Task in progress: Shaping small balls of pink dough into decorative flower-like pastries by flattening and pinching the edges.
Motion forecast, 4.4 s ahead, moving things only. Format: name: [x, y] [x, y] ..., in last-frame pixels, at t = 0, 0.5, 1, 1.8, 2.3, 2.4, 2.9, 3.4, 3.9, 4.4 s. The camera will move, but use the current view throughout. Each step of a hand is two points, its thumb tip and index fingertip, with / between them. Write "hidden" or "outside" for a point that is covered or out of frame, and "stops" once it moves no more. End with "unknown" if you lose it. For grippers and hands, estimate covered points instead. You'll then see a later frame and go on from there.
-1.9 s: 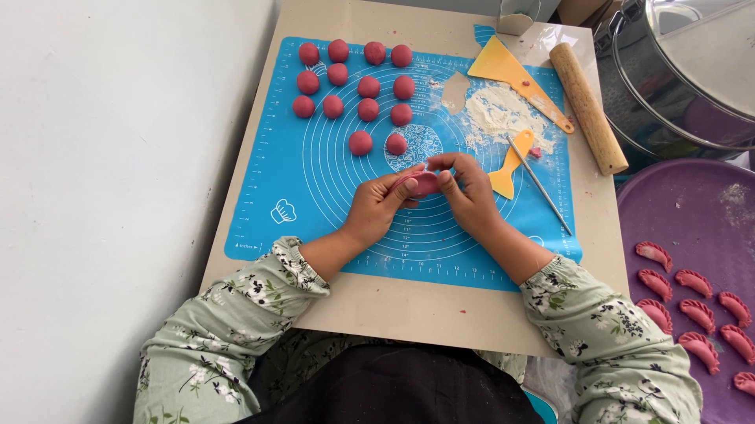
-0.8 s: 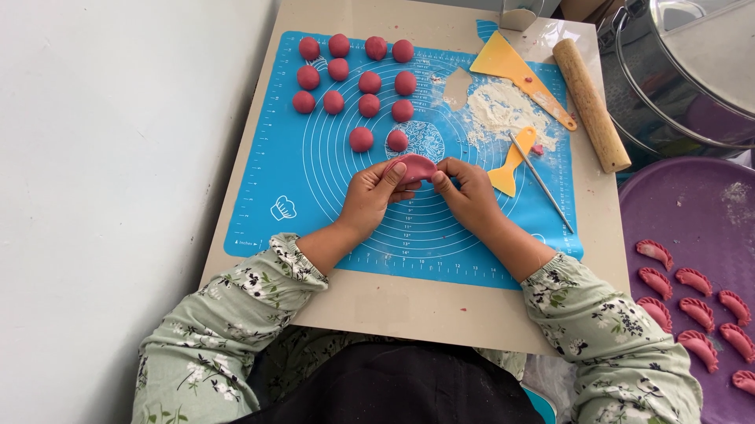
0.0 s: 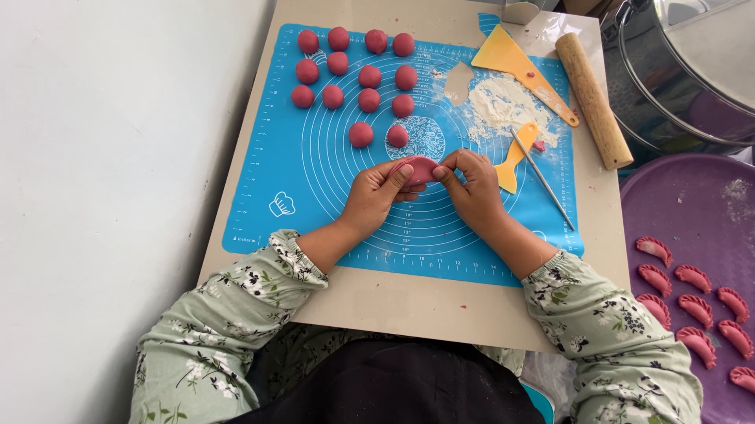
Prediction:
pink half-moon dough dumpling: [416, 171] [418, 175] [422, 182] [424, 189] [429, 190] [431, 191] [433, 198] [429, 201] [435, 198] [435, 197]
left hand: [410, 166]/[422, 160] [413, 172]/[424, 165] [420, 180]/[431, 172] [428, 204]/[425, 171] [432, 198]/[430, 184] [432, 198]/[430, 186] [435, 201]/[434, 187] [434, 208]/[437, 191] [432, 206]/[438, 195] [435, 211]/[436, 198]
right hand: [439, 162]/[439, 172] [438, 164]/[436, 173] [433, 168]/[435, 174] [437, 167]/[438, 178] [432, 169]/[434, 182] [435, 167]/[435, 183] [430, 172]/[434, 183] [425, 182]/[427, 175] [450, 166]/[429, 163] [453, 162]/[428, 143]

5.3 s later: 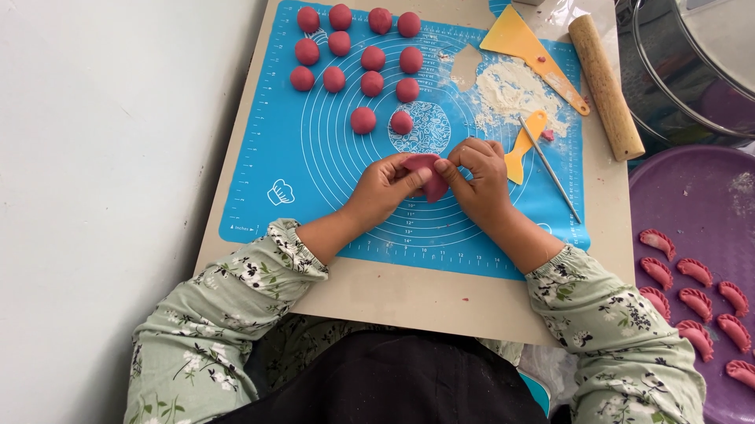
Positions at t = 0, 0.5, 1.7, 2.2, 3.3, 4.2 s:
left hand: [428, 170]/[433, 162] [420, 164]/[432, 166] [409, 156]/[427, 145] [415, 158]/[423, 149] [428, 166]/[428, 156] [429, 175]/[427, 166]
right hand: [439, 157]/[445, 172] [442, 155]/[441, 170] [421, 174]/[429, 156] [422, 183]/[429, 158] [423, 180]/[427, 160] [435, 163]/[434, 167]

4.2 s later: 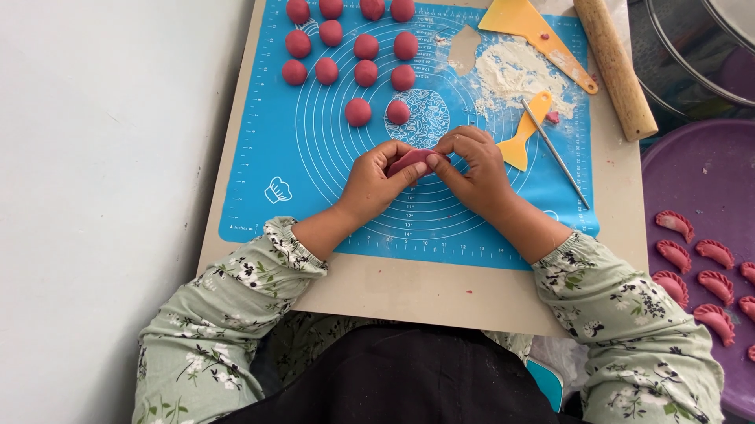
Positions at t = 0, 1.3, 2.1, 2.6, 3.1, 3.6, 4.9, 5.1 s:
pink half-moon dough dumpling: [414, 160] [413, 157] [419, 162] [420, 163] [421, 163] [422, 166] [426, 162] [428, 169]
left hand: [425, 167]/[424, 157] [415, 153]/[415, 132] [425, 169]/[417, 128] [428, 181]/[417, 129] [430, 182]/[420, 130] [431, 185]/[420, 132] [427, 180]/[413, 128] [431, 185]/[417, 130]
right hand: [432, 153]/[432, 157] [434, 150]/[442, 163] [446, 147]/[435, 148] [454, 136]/[437, 147] [448, 139]/[445, 156] [439, 145]/[443, 163] [447, 138]/[443, 162] [435, 149]/[435, 158]

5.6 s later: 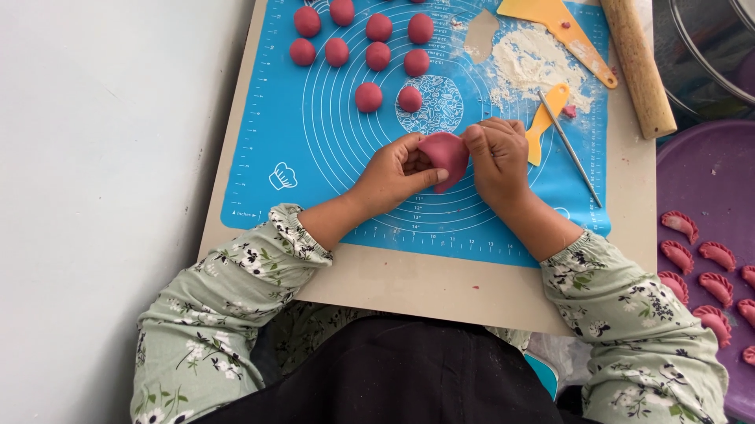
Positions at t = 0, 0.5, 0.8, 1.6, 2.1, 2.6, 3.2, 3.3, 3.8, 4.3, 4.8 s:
pink half-moon dough dumpling: [447, 157] [444, 158] [447, 157] [447, 163] [453, 162] [454, 164] [454, 170] [456, 169] [454, 173] [453, 168] [455, 164]
left hand: [447, 175]/[446, 150] [446, 171]/[448, 147] [446, 170]/[447, 148] [447, 181]/[449, 161] [445, 181]/[448, 163] [448, 191]/[450, 168] [448, 189]/[452, 168] [447, 188]/[453, 168] [448, 189]/[453, 170] [448, 185]/[453, 165] [447, 184]/[453, 162]
right hand: [475, 129]/[461, 152] [453, 135]/[459, 154] [474, 125]/[450, 140] [449, 143]/[455, 148] [503, 130]/[451, 122] [473, 129]/[458, 151] [468, 133]/[458, 153] [488, 130]/[446, 123] [464, 136]/[453, 152] [460, 137]/[460, 151] [476, 128]/[468, 150]

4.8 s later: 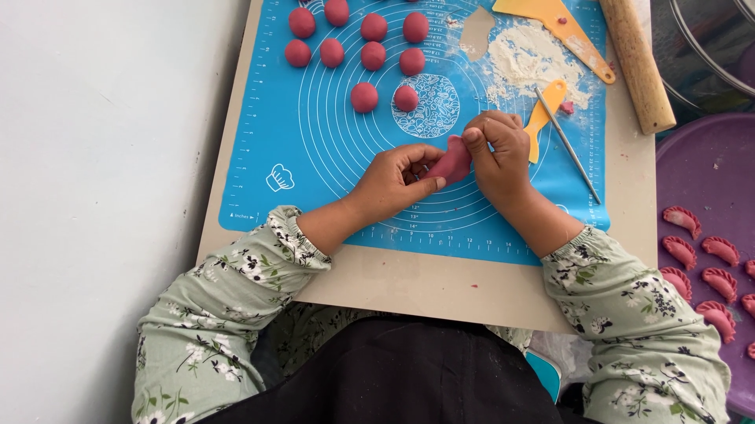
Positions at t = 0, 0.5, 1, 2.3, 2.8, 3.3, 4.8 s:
pink half-moon dough dumpling: [452, 163] [450, 161] [446, 158] [442, 155] [439, 150] [438, 148] [442, 140]
left hand: [444, 183]/[449, 161] [443, 181]/[447, 159] [444, 180]/[445, 160] [438, 168]/[439, 145] [436, 165]/[435, 142] [434, 163]/[433, 140] [444, 174]/[442, 130]
right hand: [472, 126]/[465, 148] [478, 133]/[458, 141] [468, 136]/[446, 132] [461, 131]/[454, 144] [461, 129]/[456, 143] [468, 128]/[455, 147] [436, 155]/[433, 132]

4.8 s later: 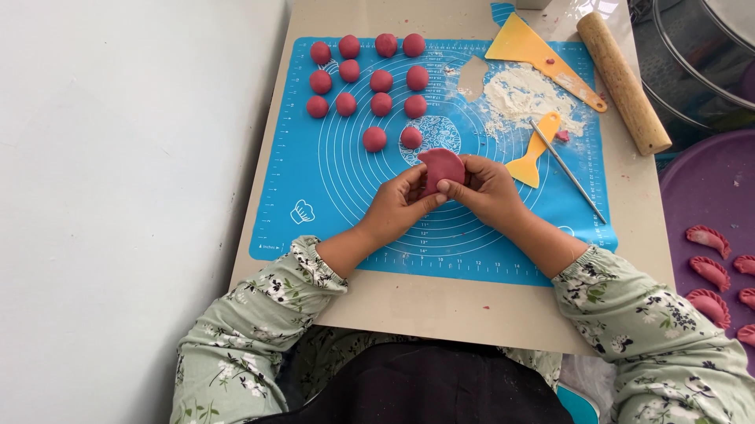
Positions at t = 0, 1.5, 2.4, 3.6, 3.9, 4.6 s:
pink half-moon dough dumpling: [444, 170] [440, 191] [440, 191] [437, 187] stops
left hand: [446, 199]/[443, 161] [443, 202]/[447, 188] [442, 200]/[446, 185] [440, 194]/[443, 178] stops
right hand: [439, 183]/[435, 164] [453, 166]/[448, 162] [457, 163]/[446, 163] [451, 166]/[453, 160] [456, 162]/[450, 156] [450, 167]/[442, 167]

